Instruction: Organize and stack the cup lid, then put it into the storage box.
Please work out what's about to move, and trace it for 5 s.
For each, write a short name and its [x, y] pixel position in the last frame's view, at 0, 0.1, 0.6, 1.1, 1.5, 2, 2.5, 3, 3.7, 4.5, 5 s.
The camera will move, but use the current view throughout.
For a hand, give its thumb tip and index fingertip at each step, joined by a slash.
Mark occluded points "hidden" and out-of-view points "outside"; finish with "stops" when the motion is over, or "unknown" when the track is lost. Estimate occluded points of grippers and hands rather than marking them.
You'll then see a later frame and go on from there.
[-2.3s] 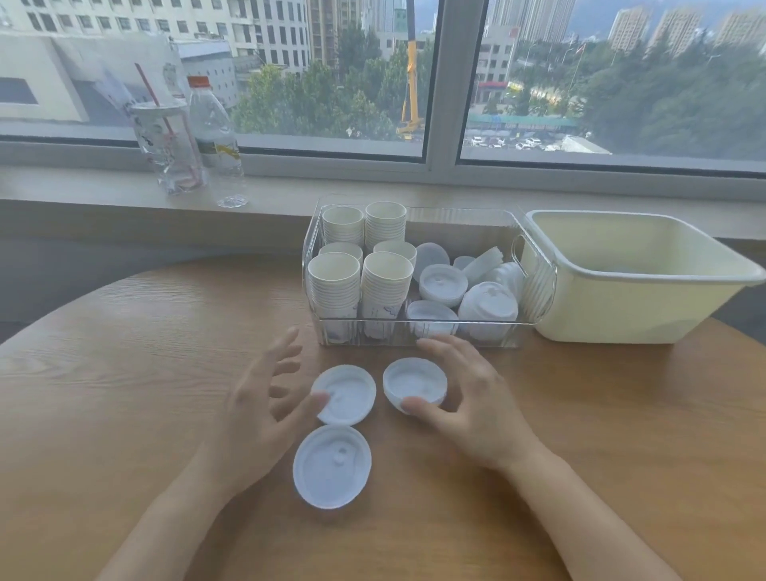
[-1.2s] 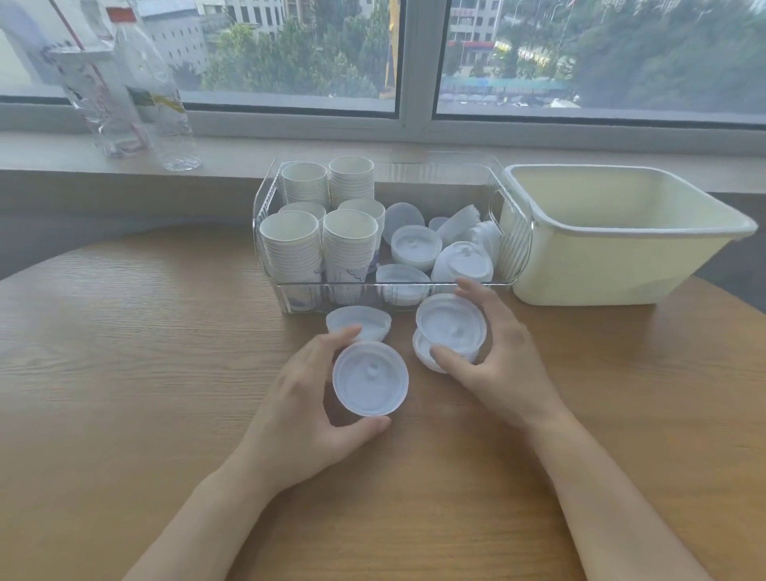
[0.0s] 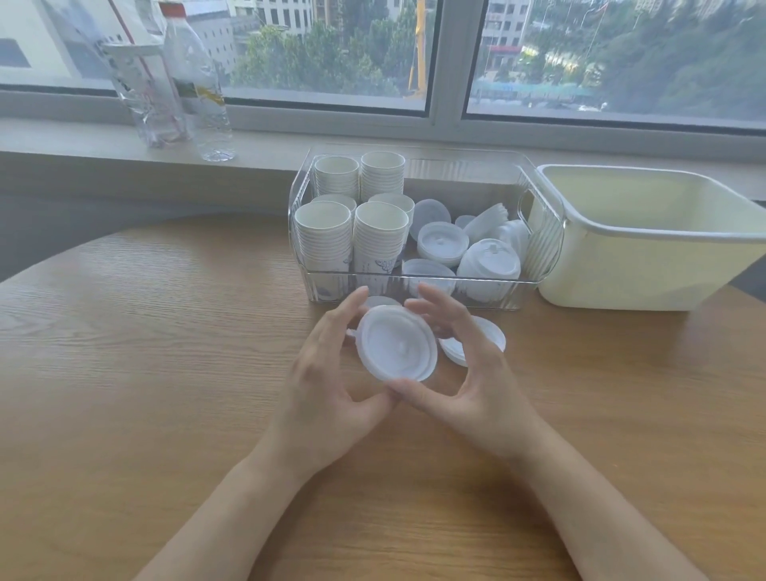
white plastic cup lid: [388, 343] [387, 343] [385, 339] [354, 331] [316, 323] [336, 335] [365, 335] [370, 347] [393, 362] [405, 334] [409, 323]
white plastic cup lid: [397, 344] [397, 344] [395, 336] [360, 329] [322, 320] [342, 333] hidden hidden hidden hidden hidden
white plastic cup lid: [377, 302] [377, 302] [377, 302] [377, 302] [399, 339] [403, 345] [381, 330] [405, 340] [408, 361] hidden hidden
white plastic cup lid: [476, 340] [476, 340] [476, 340] [476, 340] [476, 340] [476, 340] [476, 340] [476, 340] [476, 340] [492, 325] [439, 306]
left hand: [410, 384]/[369, 292] [411, 382]/[368, 292] [410, 384]/[386, 295] [385, 363]/[360, 288] [348, 346]/[317, 282] [364, 363]/[342, 292] [398, 374]/[368, 292] [393, 384]/[380, 309] [419, 406]/[402, 311] [429, 369]/[414, 299] [431, 361]/[410, 289]
right hand: [394, 383]/[420, 288] [395, 382]/[421, 288] [404, 377]/[422, 289] [395, 360]/[404, 306] [392, 385]/[398, 335] [388, 365]/[406, 306] [397, 364]/[407, 303] [413, 363]/[425, 291] [419, 384]/[431, 290] [456, 346]/[480, 299] [447, 354]/[456, 289]

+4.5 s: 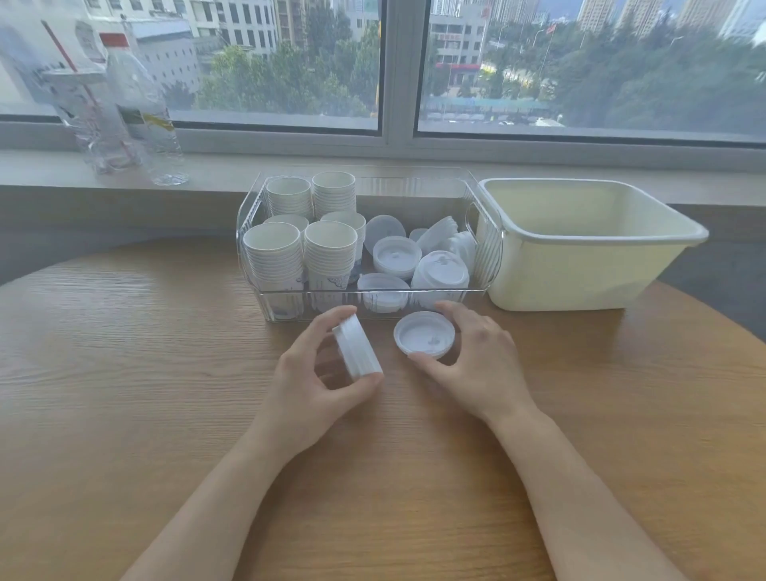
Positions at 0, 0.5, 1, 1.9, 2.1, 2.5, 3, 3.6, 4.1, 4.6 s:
white plastic cup lid: [354, 349] [359, 339] [363, 349] [329, 323] [331, 323] [337, 327] [350, 338] [361, 354] [363, 357] [332, 351]
white plastic cup lid: [424, 335] [368, 323] [368, 332] hidden hidden hidden hidden hidden hidden hidden
white plastic cup lid: [383, 289] [383, 289] [383, 289] [383, 289] [379, 288] [390, 263] [369, 327] [380, 348] hidden hidden
left hand: [379, 381]/[361, 314] [379, 373]/[357, 305] [386, 386]/[368, 309] [352, 349]/[323, 285] [354, 348]/[323, 284] [360, 352]/[330, 284] [371, 371]/[347, 298] [379, 384]/[368, 314] [385, 400]/[370, 304] [350, 385]/[324, 314]
right hand: [407, 356]/[429, 309] [396, 365]/[403, 302] [390, 376]/[393, 307] [376, 298]/[377, 263] [373, 301]/[369, 281] [403, 281]/[397, 269] [387, 349]/[385, 343] [378, 373]/[384, 316] [377, 379]/[380, 323] [348, 377]/[364, 325]

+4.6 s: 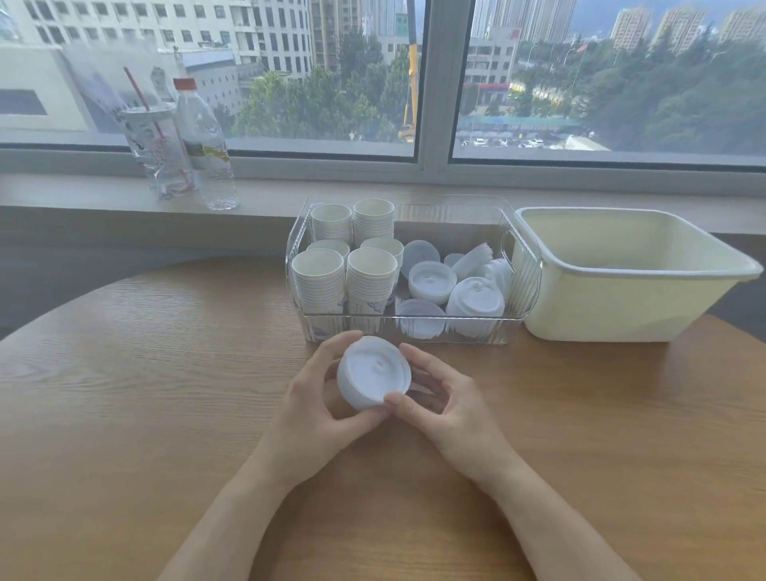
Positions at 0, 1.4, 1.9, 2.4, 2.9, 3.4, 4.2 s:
white plastic cup lid: [371, 375] [271, 359] stops
white plastic cup lid: [478, 297] [470, 296] [461, 290] [441, 275] [432, 292] [393, 312] [386, 324]
left hand: [390, 410]/[367, 340] [405, 352]/[395, 304] [396, 350]/[389, 310] [396, 347]/[386, 308] [433, 325]/[395, 270] [413, 329]/[376, 274] [410, 350]/[379, 285]
right hand: [388, 402]/[403, 351] [449, 303]/[463, 270] [443, 306]/[457, 275] [443, 265]/[442, 268] [439, 263]/[432, 269] [391, 291]/[390, 291] [395, 351]/[377, 301]

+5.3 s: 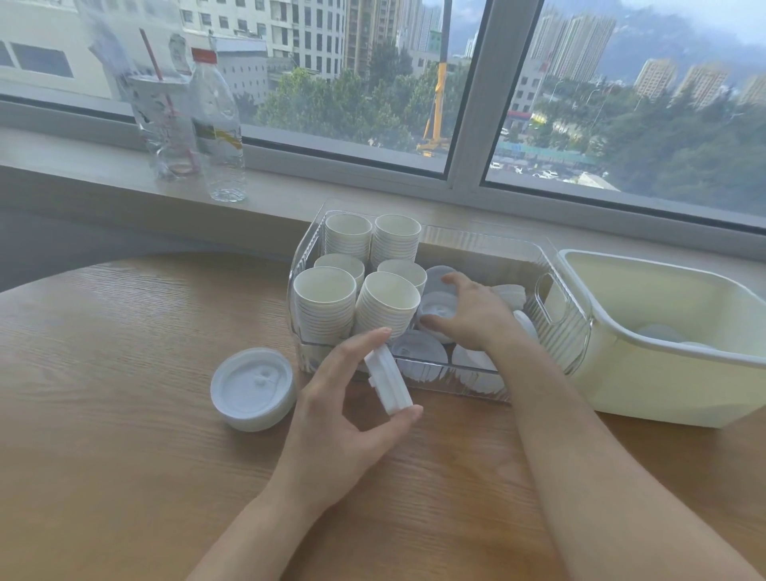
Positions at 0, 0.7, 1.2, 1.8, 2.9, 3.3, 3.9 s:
white plastic cup lid: [438, 311] [425, 336] [405, 366] [411, 385] hidden hidden hidden
white plastic cup lid: [479, 365] [479, 365] hidden hidden [476, 355] [482, 305] [404, 364]
left hand: [416, 409]/[389, 334] [419, 409]/[388, 326] [422, 407]/[387, 320] [426, 422]/[402, 339] [425, 422]/[400, 340] [425, 416]/[395, 336] [420, 403]/[380, 324]
right hand: [421, 317]/[445, 277] [436, 350]/[445, 266] [420, 393]/[410, 295] [419, 393]/[402, 334] [473, 345]/[467, 341] [485, 308]/[479, 318] [423, 388]/[422, 375]

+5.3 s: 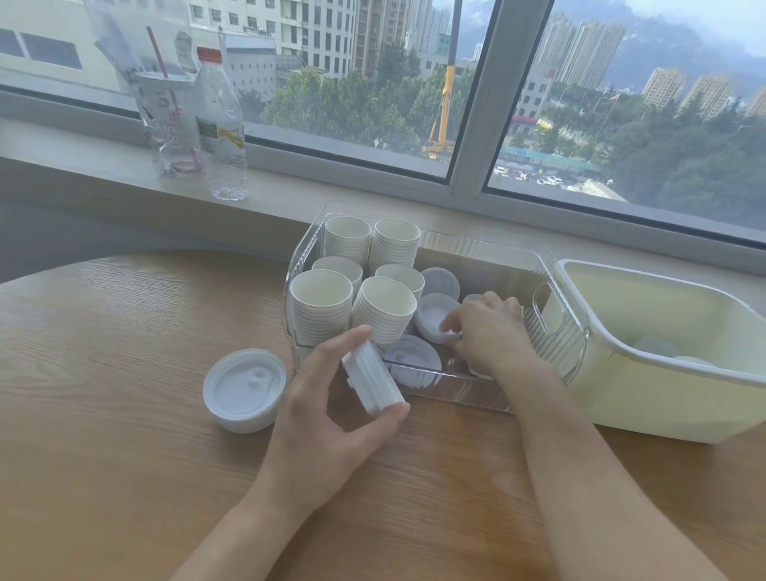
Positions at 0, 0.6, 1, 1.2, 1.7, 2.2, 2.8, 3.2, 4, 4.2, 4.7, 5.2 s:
white plastic cup lid: [372, 377] [375, 380] [374, 379] [371, 374] [377, 377] [396, 388] [375, 374] [382, 381] [381, 382] [379, 377] [371, 374] [385, 388]
white plastic cup lid: [437, 316] [449, 325] [423, 323] [393, 350] [395, 367] hidden hidden hidden hidden hidden hidden hidden
white plastic cup lid: hidden hidden hidden [432, 328] [432, 328] [432, 328] [432, 328] [430, 318] [469, 300] [434, 315] [374, 369] [394, 386]
left hand: [402, 410]/[368, 332] [404, 412]/[373, 334] [405, 410]/[368, 331] [403, 405]/[362, 330] [408, 411]/[374, 335] [427, 427]/[396, 335] [403, 406]/[371, 327] [410, 413]/[378, 333] [415, 416]/[382, 336] [411, 410]/[373, 330] [408, 407]/[366, 329] [422, 422]/[388, 333]
right hand: [444, 334]/[441, 321] [448, 333]/[459, 339] [437, 357]/[443, 359] [415, 384]/[413, 379] [411, 385]/[398, 368] [423, 423]/[399, 341] [427, 337]/[443, 293] [436, 326]/[440, 317] [466, 320]/[463, 318] [445, 342]/[442, 332] [409, 391]/[395, 387] [410, 417]/[396, 343]

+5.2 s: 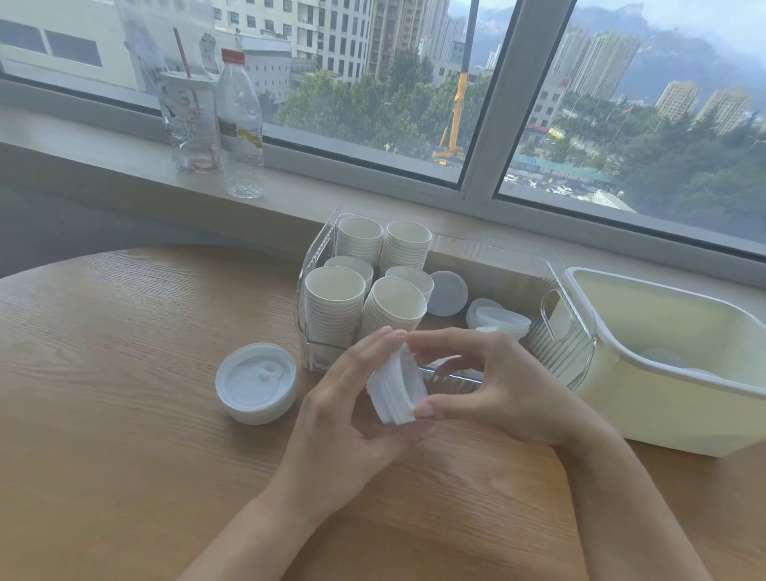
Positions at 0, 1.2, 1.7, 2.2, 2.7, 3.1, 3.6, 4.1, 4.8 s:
white plastic cup lid: hidden [456, 323] [404, 367] [410, 374] hidden hidden hidden hidden hidden
white plastic cup lid: hidden [431, 355] [431, 355] [433, 352] [435, 349] [438, 341] [408, 353] [409, 346] [415, 367]
left hand: [429, 420]/[399, 331] [422, 418]/[392, 331] [420, 412]/[383, 328] [426, 420]/[392, 331] [415, 413]/[388, 332] [414, 413]/[388, 332] [421, 412]/[381, 329] [417, 408]/[383, 330] [425, 417]/[393, 328]
right hand: [417, 415]/[406, 342] [466, 336]/[466, 336] [427, 393]/[419, 388] [420, 410]/[406, 342] [431, 373]/[427, 342] [453, 350]/[446, 333] [421, 379]/[419, 360] [408, 386]/[405, 322] [429, 403]/[413, 323]

